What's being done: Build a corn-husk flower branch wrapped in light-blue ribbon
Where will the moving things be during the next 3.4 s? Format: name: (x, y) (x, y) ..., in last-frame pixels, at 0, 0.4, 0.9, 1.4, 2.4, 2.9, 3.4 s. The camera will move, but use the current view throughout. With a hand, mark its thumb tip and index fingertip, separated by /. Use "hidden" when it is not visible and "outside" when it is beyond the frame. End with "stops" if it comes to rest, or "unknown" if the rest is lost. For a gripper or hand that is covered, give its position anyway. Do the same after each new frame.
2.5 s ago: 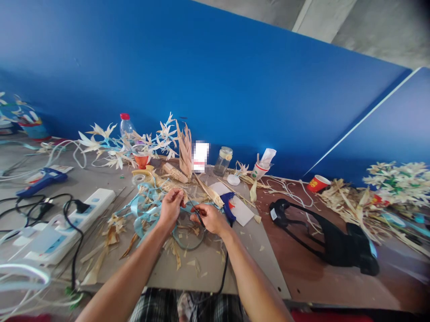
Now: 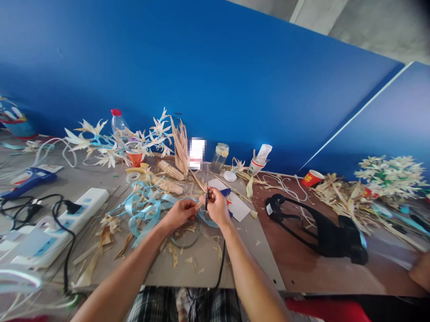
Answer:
black-handled scissors: (208, 193) (214, 191) (199, 202) (193, 210) stops
small corn-husk petal: (201, 200) (195, 198) (182, 188) stops
long thin corn-husk strip: hidden hidden hidden hidden (233, 188) (234, 186) (210, 171)
left hand: (201, 207)/(198, 212) (196, 200)/(193, 206) (184, 189)/(182, 194) stops
right hand: (202, 197)/(204, 189) (206, 191)/(208, 188) (197, 209)/(200, 200) (197, 207)/(199, 202) (243, 192)/(242, 189) (242, 191)/(241, 191) (216, 186)/(214, 185)

